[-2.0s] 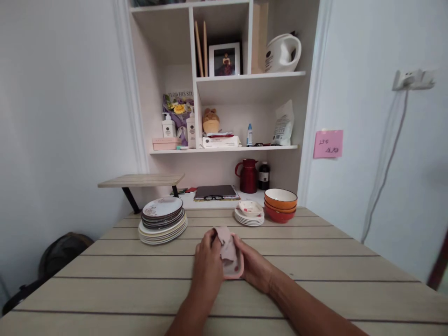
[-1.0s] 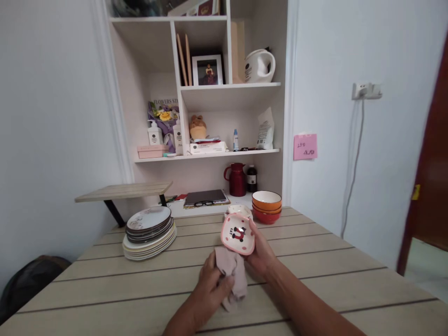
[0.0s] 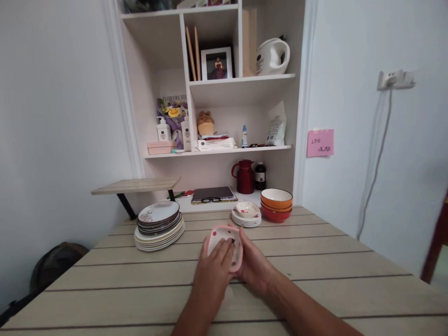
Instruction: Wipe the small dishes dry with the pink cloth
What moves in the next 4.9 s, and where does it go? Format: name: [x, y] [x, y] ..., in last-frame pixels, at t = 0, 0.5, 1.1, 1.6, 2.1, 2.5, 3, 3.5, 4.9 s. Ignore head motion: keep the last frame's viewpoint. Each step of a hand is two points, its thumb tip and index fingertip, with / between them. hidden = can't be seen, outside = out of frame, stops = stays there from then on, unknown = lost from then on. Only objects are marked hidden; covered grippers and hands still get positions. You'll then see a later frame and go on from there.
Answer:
small square pink-rimmed dish: [225, 248] [206, 235] [209, 243] [217, 252] [220, 256] [221, 255] [221, 254] [218, 250] [209, 251]
pink cloth: [227, 294] [227, 294] [241, 227] [220, 243] [226, 242] [224, 245] [234, 248] [241, 244] [207, 271]
left hand: [232, 266]/[240, 247] [209, 241]/[211, 239] [209, 244]/[212, 241] [226, 253]/[230, 250] [228, 257]/[231, 255] [230, 258]/[233, 256] [224, 252]/[227, 246] [211, 245]/[217, 235] [202, 242]/[210, 237]
right hand: [237, 229]/[224, 227] [227, 244]/[222, 231] [244, 230]/[245, 220] [225, 247]/[229, 250] [231, 242]/[224, 235] [229, 242]/[226, 237] [231, 238]/[232, 235] [236, 231]/[233, 218] [220, 268]/[210, 267]

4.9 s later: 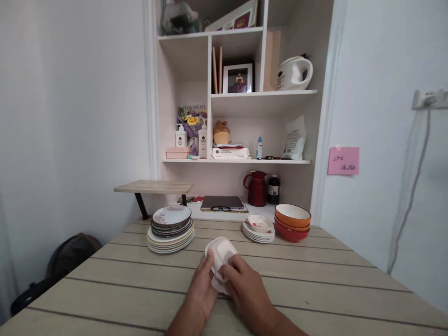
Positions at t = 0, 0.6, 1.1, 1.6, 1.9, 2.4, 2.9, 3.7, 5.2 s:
small square pink-rimmed dish: [221, 261] [224, 259] [227, 264] [238, 268] [238, 270] [240, 270] [236, 270] [230, 260] [226, 256]
pink cloth: [222, 282] [222, 275] [242, 270] [257, 266] [248, 263] [254, 263] [236, 256] [260, 275] [226, 266]
left hand: [215, 250]/[222, 247] [222, 252]/[227, 252] [225, 255]/[229, 250] [240, 263]/[244, 262] [245, 270]/[246, 271] [242, 268]/[246, 267] [240, 264]/[244, 262] [222, 251]/[225, 241] [227, 255]/[230, 252]
right hand: [231, 281]/[221, 278] [226, 277]/[217, 274] [242, 258]/[235, 253] [251, 247]/[243, 246] [244, 251]/[235, 251] [246, 249]/[238, 248] [244, 258]/[234, 257] [246, 246]/[241, 246] [233, 271]/[226, 269]

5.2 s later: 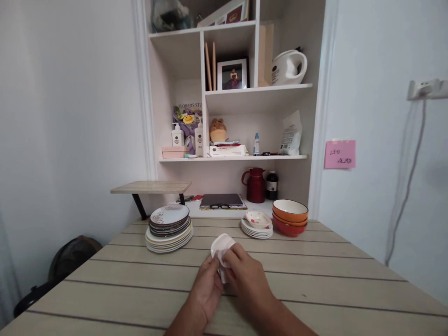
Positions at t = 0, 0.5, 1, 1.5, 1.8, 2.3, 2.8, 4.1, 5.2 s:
small square pink-rimmed dish: [223, 254] [215, 243] [242, 257] [252, 250] [253, 248] [253, 252] [248, 255] [249, 263] [251, 265]
pink cloth: [223, 264] [235, 292] [250, 314] [248, 293] [241, 299] [233, 262] [246, 264] [250, 276] [251, 278]
left hand: [224, 253]/[227, 250] [219, 249]/[220, 248] [248, 278]/[260, 274] [237, 275]/[230, 239] [231, 282]/[229, 267] [224, 270]/[228, 260] [235, 288]/[252, 278] [252, 301]/[259, 279] [250, 284]/[255, 281]
right hand: [230, 269]/[223, 267] [235, 252]/[229, 257] [241, 260]/[237, 252] [254, 249]/[251, 242] [256, 243]/[249, 241] [256, 243]/[252, 236] [251, 242]/[247, 240] [249, 245]/[239, 240] [253, 242]/[241, 244]

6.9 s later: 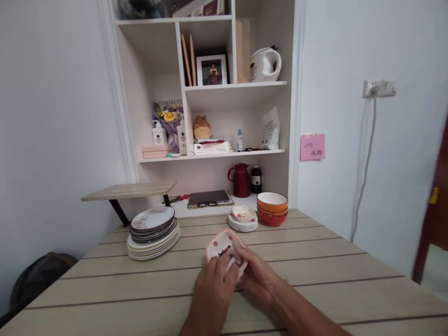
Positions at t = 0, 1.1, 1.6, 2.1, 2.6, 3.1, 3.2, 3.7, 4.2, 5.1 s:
small square pink-rimmed dish: [226, 254] [231, 259] [233, 264] [242, 269] [227, 257] [237, 267] [230, 262] [235, 263] [234, 258] [228, 258]
pink cloth: [232, 266] [233, 268] [242, 277] [248, 276] [238, 273] [242, 272] [237, 269] [241, 271] [240, 267] [236, 270]
left hand: [231, 274]/[236, 265] [232, 272]/[237, 268] [241, 291]/[250, 275] [247, 291]/[254, 283] [236, 277]/[243, 268] [241, 286]/[245, 280] [236, 278]/[241, 272] [244, 286]/[248, 277] [240, 279]/[245, 273] [231, 275]/[238, 268]
right hand: [235, 242]/[225, 242] [243, 246]/[227, 234] [237, 237]/[225, 240] [240, 237]/[228, 244] [233, 243]/[225, 235] [243, 234]/[229, 242] [244, 232]/[225, 240] [237, 238]/[232, 252] [242, 234]/[227, 238] [242, 236]/[225, 241]

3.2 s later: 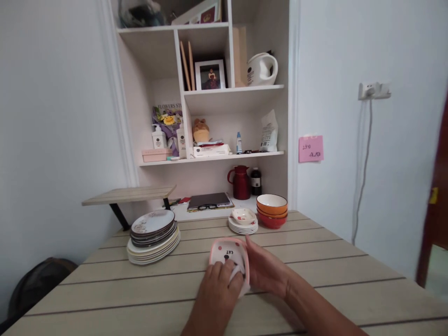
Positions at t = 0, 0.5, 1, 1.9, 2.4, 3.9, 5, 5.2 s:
small square pink-rimmed dish: [230, 264] [235, 266] [234, 260] [228, 260] [235, 267] [230, 271] [230, 272] [228, 276]
pink cloth: [237, 272] [241, 273] [240, 269] [236, 272] [239, 273] [227, 275] [220, 261] [215, 263]
left hand: [236, 281]/[241, 275] [244, 289]/[248, 279] [240, 282]/[245, 276] [231, 278]/[238, 270] [241, 288]/[247, 279] [225, 279]/[235, 269] [218, 268]/[229, 257] [210, 270]/[220, 258]
right hand: [243, 234]/[225, 243] [236, 240]/[232, 254] [241, 236]/[227, 241] [241, 238]/[224, 243] [237, 240]/[232, 251] [232, 245]/[225, 256] [230, 247]/[223, 256] [227, 251]/[218, 260]

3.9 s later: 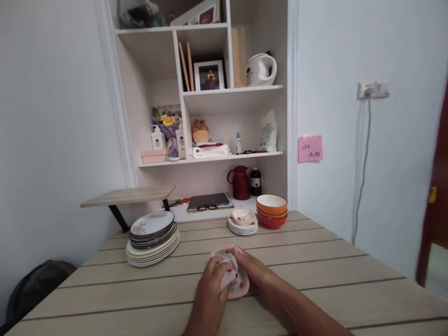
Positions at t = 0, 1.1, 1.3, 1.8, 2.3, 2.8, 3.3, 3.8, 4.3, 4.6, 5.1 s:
small square pink-rimmed dish: [231, 273] [231, 274] [229, 278] [227, 274] [221, 276] [228, 262] [227, 264] [235, 260] [234, 256] [233, 256] [231, 262]
pink cloth: [227, 277] [221, 263] [216, 265] [221, 266] [222, 276] [224, 273] [235, 285] [225, 268] [234, 284] [240, 285] [237, 290]
left hand: [226, 281]/[236, 271] [218, 270]/[229, 259] [211, 272]/[221, 260] [214, 278]/[222, 270] [218, 276]/[225, 264] [222, 277]/[232, 274] [231, 286]/[242, 278] [224, 275]/[232, 270] [234, 283]/[244, 267] [246, 293]/[251, 272] [234, 282]/[238, 276]
right hand: [232, 247]/[226, 257] [230, 249]/[223, 257] [227, 253]/[219, 262] [231, 249]/[222, 255] [228, 252]/[214, 255] [234, 240]/[226, 246] [234, 243]/[224, 246] [239, 237]/[231, 242] [241, 235]/[230, 239] [242, 236]/[230, 240] [238, 242]/[227, 252]

